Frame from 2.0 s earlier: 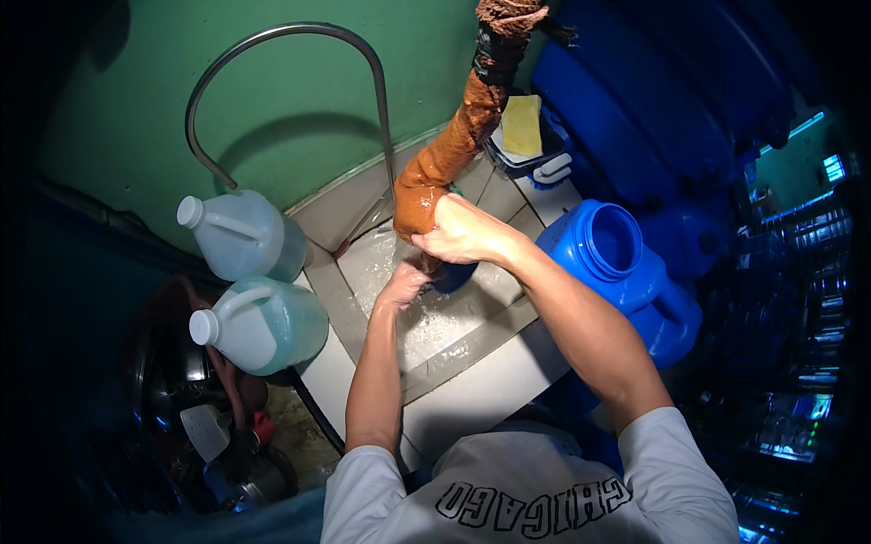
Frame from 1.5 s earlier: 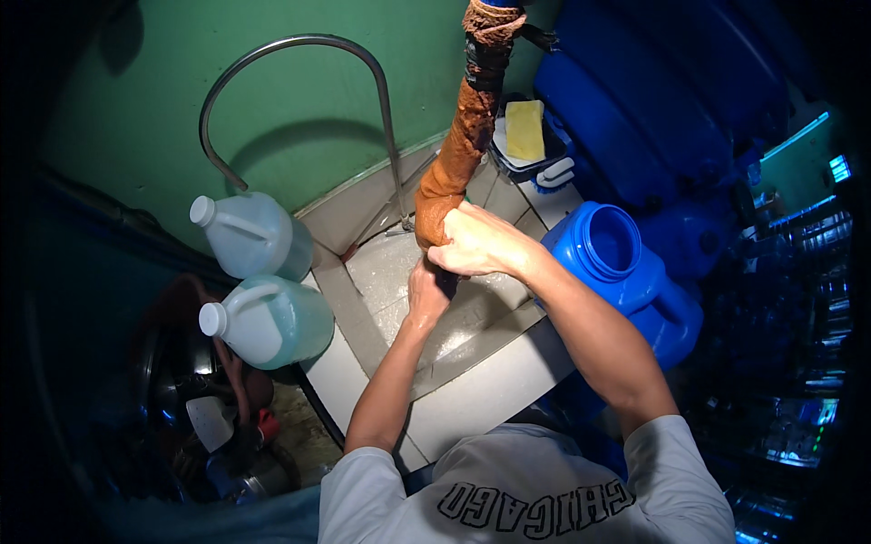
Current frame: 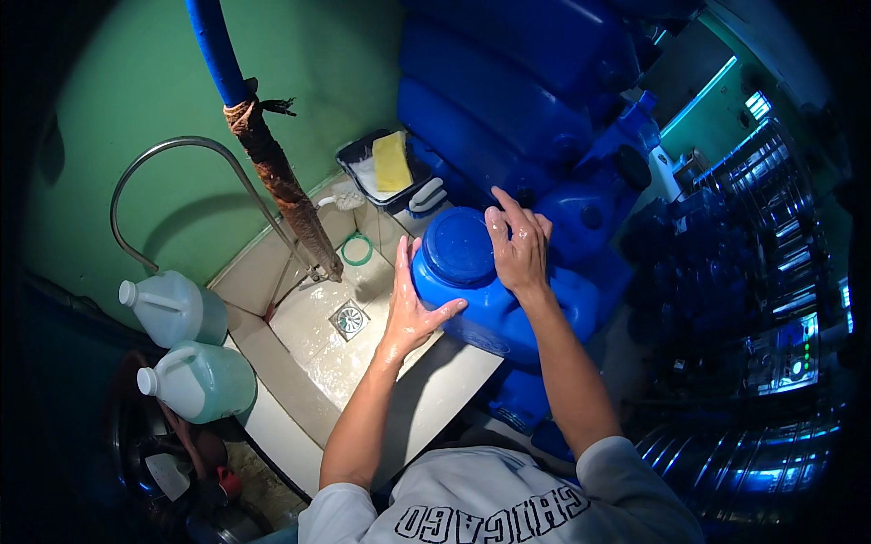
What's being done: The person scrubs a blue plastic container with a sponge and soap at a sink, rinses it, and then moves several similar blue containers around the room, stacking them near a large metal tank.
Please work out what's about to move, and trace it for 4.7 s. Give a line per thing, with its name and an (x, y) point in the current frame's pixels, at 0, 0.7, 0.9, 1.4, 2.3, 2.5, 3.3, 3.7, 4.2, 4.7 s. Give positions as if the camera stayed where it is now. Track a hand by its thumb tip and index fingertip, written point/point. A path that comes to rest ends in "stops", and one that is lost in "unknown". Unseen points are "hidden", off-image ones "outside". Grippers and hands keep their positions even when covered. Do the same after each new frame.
blue screw lid: (459, 245) (470, 247) (475, 246) (532, 245) (529, 245) (513, 246) (655, 325) (673, 359) hidden hidden
blue jerrycan with blue lid and red tap: (501, 296) (495, 291) (509, 289) (517, 288) (520, 290) (510, 292) (628, 368) (633, 395) (607, 430) (583, 443)
green plastic ring: (357, 249) (357, 249) (357, 249) (357, 249) (425, 347) (406, 333) (369, 275) (486, 395) hidden hidden
left hand: (467, 305)/(400, 237) (473, 305)/(406, 237) (477, 305)/(420, 244) (376, 271)/(364, 264) (417, 337)/(419, 331) (397, 340)/(397, 338) (370, 290)/(377, 284) (474, 399)/(462, 405) (422, 399)/(417, 390) (424, 376)/(418, 371)
right hand: (486, 208)/(495, 200) (519, 205)/(517, 204) (533, 209)/(527, 205) (531, 280)/(556, 241) (539, 278)/(562, 242) (525, 285)/(554, 243) (656, 401)/(681, 370) (652, 411)/(672, 401) (618, 459)/(635, 459) (594, 475)/(612, 475)

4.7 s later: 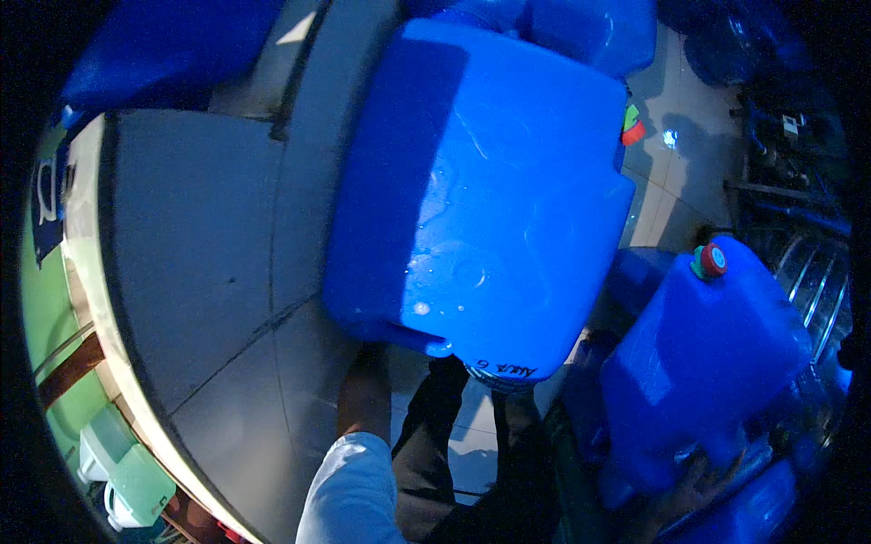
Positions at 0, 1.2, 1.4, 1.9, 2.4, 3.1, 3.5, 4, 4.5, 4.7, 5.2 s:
blue screw lid: hidden hidden hidden hidden hidden hidden (804, 149) (784, 109) (783, 99) stops
blue jerrycan with blue lid and red tap: (701, 367) hidden (725, 541) (714, 518) outside hidden (778, 146) (767, 99) (775, 98) stops
blue jerrycan with black lid: hidden (800, 306) (796, 266) (853, 274) hidden hidden hidden outside outside outside outside
blue jerrycan with blue lid: hidden (695, 301) (695, 301) (695, 301) (695, 301) (695, 301) (695, 301) (695, 301) (695, 301) (695, 301) (696, 250)
left hand: (405, 275)/(396, 270) (709, 441)/(642, 394) (742, 385)/(635, 362) unknown

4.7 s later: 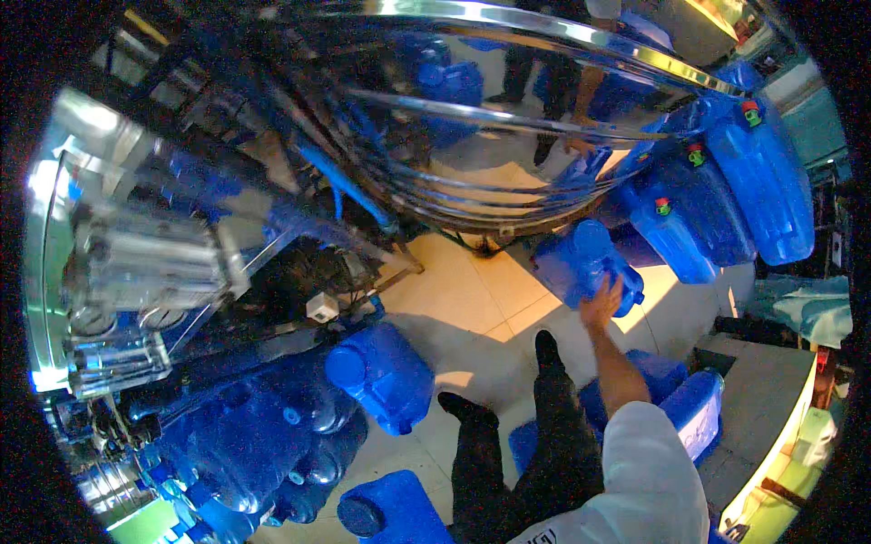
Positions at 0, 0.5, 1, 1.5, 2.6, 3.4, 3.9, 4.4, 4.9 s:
blue jerrycan with black lid: (392, 513) (406, 534) (377, 533) (400, 501) (425, 465) (385, 484) (367, 516) (410, 466) (425, 508)
blue jerrycan with blue lid: (588, 268) (558, 304) (433, 353) (422, 354) stops
blue jerrycan with dark lid: (762, 177) (762, 177) (762, 177) (762, 177) (730, 188) (546, 315) (465, 320) (474, 313) (474, 313)
dark blue jerrycan: (708, 207) (708, 207) (708, 207) (708, 207) (708, 207) (708, 207) (708, 207) (708, 207) (663, 202)
left hand: outside outside outside (368, 481)/(346, 480) (418, 491)/(390, 486) (382, 515)/(360, 516) outside (392, 492)/(362, 495) (422, 534)/(390, 543)
right hand: (581, 298)/(605, 275) (553, 322)/(566, 308) (421, 361)/(440, 355) (624, 331)/(639, 311) (793, 188)/(789, 176) (574, 330)/(580, 300) (466, 340)/(479, 320) (749, 169)/(751, 164) (724, 166)/(721, 165)

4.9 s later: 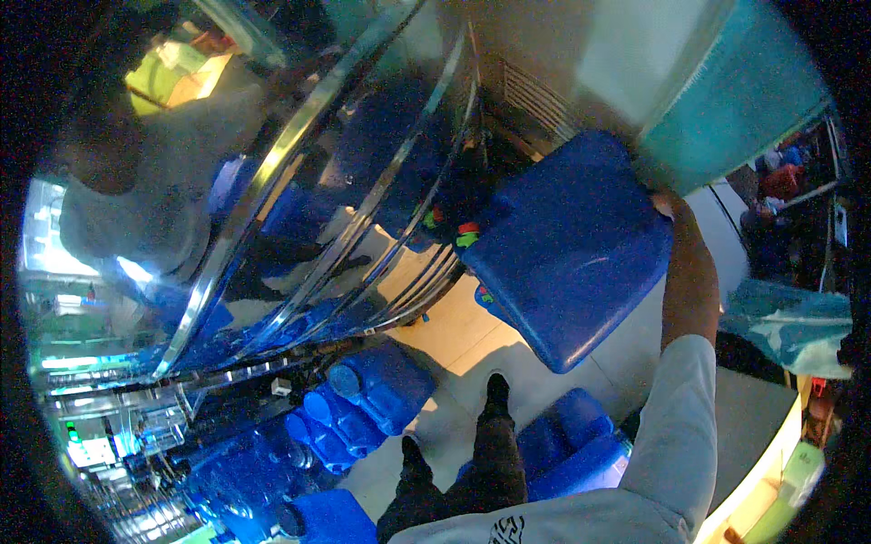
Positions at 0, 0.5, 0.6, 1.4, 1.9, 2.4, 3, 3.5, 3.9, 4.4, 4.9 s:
blue jerrycan with black lid: (331, 521) (328, 530) (328, 522) outside (315, 537) hidden hidden (330, 505) (324, 530) outside outside
dark blue jerrycan: (569, 252) (537, 316) (502, 361) (432, 383) (424, 366) (410, 370) stops
light blue jerrycan with red lid: (493, 302) (493, 302) (493, 302) (493, 302) (493, 302) (493, 302) (552, 280) (507, 382) (350, 483) (343, 435) (328, 442)
left hand: (323, 535)/(308, 538) (311, 542)/outside (309, 533)/(299, 536) outside outside (299, 513)/(288, 512) (302, 533)/(288, 534) (307, 527)/(296, 522) outside outside outside
right hand: (642, 191)/(644, 185) (669, 308)/(675, 260) (626, 392)/(642, 332) (436, 405)/(444, 387) (416, 387)/(428, 368) (556, 250)/(575, 230) (601, 228)/(604, 217) (523, 434)/(535, 419) (399, 543)/(431, 528) (381, 488)/(382, 477) (371, 501)/(369, 488)

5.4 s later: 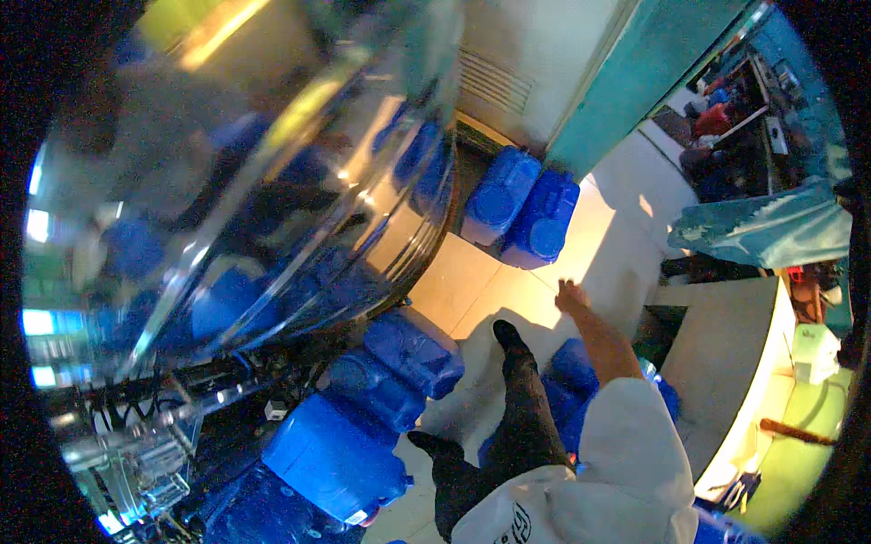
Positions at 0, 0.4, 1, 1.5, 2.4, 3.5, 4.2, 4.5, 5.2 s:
light blue jerrycan with red lid: (335, 460) (335, 460) (335, 460) (335, 460) (335, 460) (312, 448) stops
deep blue jerrycan with blue lid: (542, 218) (543, 228) (547, 331) (392, 404) (391, 380) (391, 380) (381, 384) (392, 373) (364, 439)
right hand: (555, 295)/(557, 279) (550, 222)/(548, 213) (599, 317)/(610, 312) (459, 453)/(470, 439) (389, 483)/(368, 477) (347, 458)/(310, 462) (430, 433)/(389, 423) (457, 442)/(440, 421) (453, 506)/(462, 487)

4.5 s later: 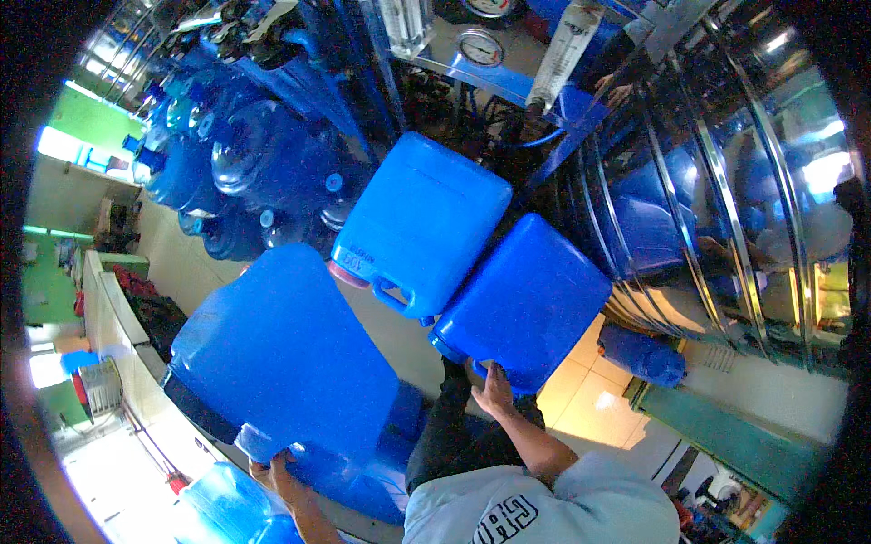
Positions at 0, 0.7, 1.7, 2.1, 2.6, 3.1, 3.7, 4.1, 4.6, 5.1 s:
blue jerrycan with black lid: (286, 364) (221, 394) (245, 418) (275, 393) (546, 374) (571, 278) (582, 280) stops
deep blue jerrycan with blue lid: (523, 303) (510, 314) (429, 202) (426, 202) (426, 202) (426, 202) (426, 202) (426, 202) (426, 202) hidden
worn blue jerrycan with blue lid: (642, 355) (642, 355) (642, 355) (642, 355) (642, 355) (642, 355) (641, 357) (672, 399) (638, 535) (395, 248)
left hand: (274, 445)/(271, 446) (239, 475)/(232, 467) (258, 491)/(250, 479) (267, 485)/(259, 471) (515, 420)/(509, 409) (590, 284)/(571, 286) (593, 289)/(565, 283) (580, 405)/(571, 409) (510, 536)/(521, 492) (355, 342)/(385, 322)
right hand: (471, 386)/(488, 363) (456, 427)/(475, 425) (355, 291)/(379, 280) (400, 321)/(400, 316) (600, 355)/(578, 355) (650, 394)/(651, 393) (651, 376)/(658, 362) (679, 405)/(681, 387) outside/(651, 522) (386, 428)/(376, 396)

